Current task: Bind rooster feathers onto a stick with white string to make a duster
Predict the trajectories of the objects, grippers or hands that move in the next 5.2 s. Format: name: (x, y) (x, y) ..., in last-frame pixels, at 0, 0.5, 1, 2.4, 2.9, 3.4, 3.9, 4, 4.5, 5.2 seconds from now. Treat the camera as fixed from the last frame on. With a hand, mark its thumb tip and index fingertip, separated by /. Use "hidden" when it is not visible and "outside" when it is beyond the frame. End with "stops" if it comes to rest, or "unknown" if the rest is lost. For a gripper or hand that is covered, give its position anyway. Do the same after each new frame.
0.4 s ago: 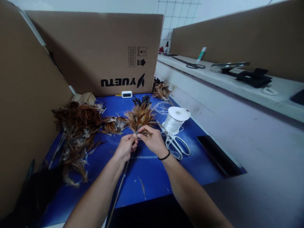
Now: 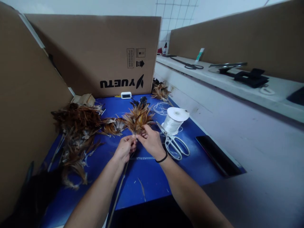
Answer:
brown rooster feather: hidden hidden hidden (73, 178) (73, 168) (117, 135) (139, 127) (140, 127) (138, 129) hidden
right hand: (137, 135)/(139, 131) (139, 134)/(139, 129) (139, 134)/(140, 129) (86, 181)/(87, 182) (86, 179)/(85, 181) (115, 145)/(114, 136) (134, 130)/(134, 128) (134, 130)/(134, 128) (135, 131)/(135, 132) (135, 129)/(134, 129)

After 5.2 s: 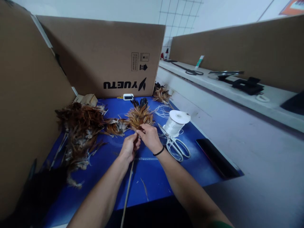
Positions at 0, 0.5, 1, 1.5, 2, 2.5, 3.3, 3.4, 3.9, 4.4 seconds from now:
rooster feather duster on a stick: (140, 120) (137, 120) (136, 120) (137, 119) (138, 119) (137, 119) (136, 119) (135, 118) (133, 117) (137, 117)
white binding string: hidden hidden (139, 141) (139, 142) (140, 141) (139, 142) (139, 143) (140, 141) (137, 132) (140, 141)
left hand: (140, 134)/(139, 138) (139, 133)/(136, 138) (138, 132)/(135, 136) (139, 132)/(138, 138) (141, 133)/(138, 136) (141, 133)/(139, 136) (138, 133)/(135, 137) (137, 133)/(134, 136) (134, 132)/(131, 134) (137, 133)/(133, 137)

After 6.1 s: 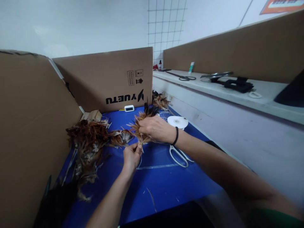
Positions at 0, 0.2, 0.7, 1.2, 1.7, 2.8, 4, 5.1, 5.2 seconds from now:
rooster feather duster on a stick: (143, 132) (151, 138) (174, 177) (196, 193) (156, 132) (148, 126) (147, 126) (152, 118) (150, 119)
white binding string: (142, 141) (144, 139) (151, 159) (154, 153) hidden (153, 141) (148, 139) (152, 131) (152, 130)
left hand: (142, 145)/(142, 150) (144, 149)/(144, 156) (157, 187)/(149, 202) (162, 208)/(152, 219) (146, 150)/(143, 159) (145, 141)/(141, 146) unknown
right hand: (140, 133)/(143, 133) (142, 131)/(145, 132) (148, 150)/(147, 149) (153, 144)/(153, 143) unknown

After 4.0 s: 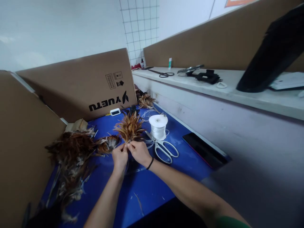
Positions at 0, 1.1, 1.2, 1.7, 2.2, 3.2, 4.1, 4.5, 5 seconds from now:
rooster feather duster on a stick: (129, 130) (131, 122) (130, 123) (127, 126) (128, 128) (115, 129) (110, 133) stops
white binding string: (128, 144) (127, 137) (127, 136) (127, 137) (130, 140) (123, 141) (114, 139) stops

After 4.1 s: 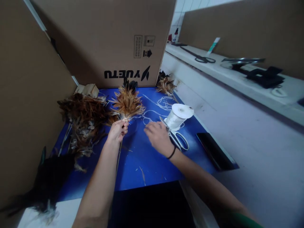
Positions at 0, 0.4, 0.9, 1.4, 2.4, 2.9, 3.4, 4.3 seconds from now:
rooster feather duster on a stick: (127, 106) (125, 105) (126, 105) (127, 105) (136, 112) (140, 112) stops
white binding string: (142, 117) (142, 117) (142, 117) (142, 117) (132, 127) hidden hidden hidden
brown rooster feather: hidden hidden hidden hidden hidden hidden (106, 104) (150, 120)
left hand: (128, 119)/(129, 121) (126, 118)/(126, 120) (126, 119)/(126, 121) (128, 120)/(128, 121) (136, 124)/(136, 127) (138, 124)/(137, 127) unknown
right hand: (146, 136)/(142, 133) (134, 143)/(128, 132) (141, 178)/(130, 164) (143, 139)/(139, 129) (141, 127)/(138, 125) (116, 113)/(115, 113) (112, 106)/(113, 106) (140, 124)/(142, 125)

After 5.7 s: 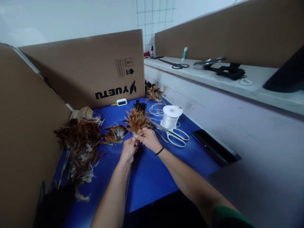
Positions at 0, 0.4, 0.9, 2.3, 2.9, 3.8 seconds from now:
left hand: (138, 135)/(137, 142) (135, 134)/(136, 138) (134, 134)/(132, 140) (136, 139)/(134, 135) (138, 137)/(139, 133) (137, 133)/(137, 142)

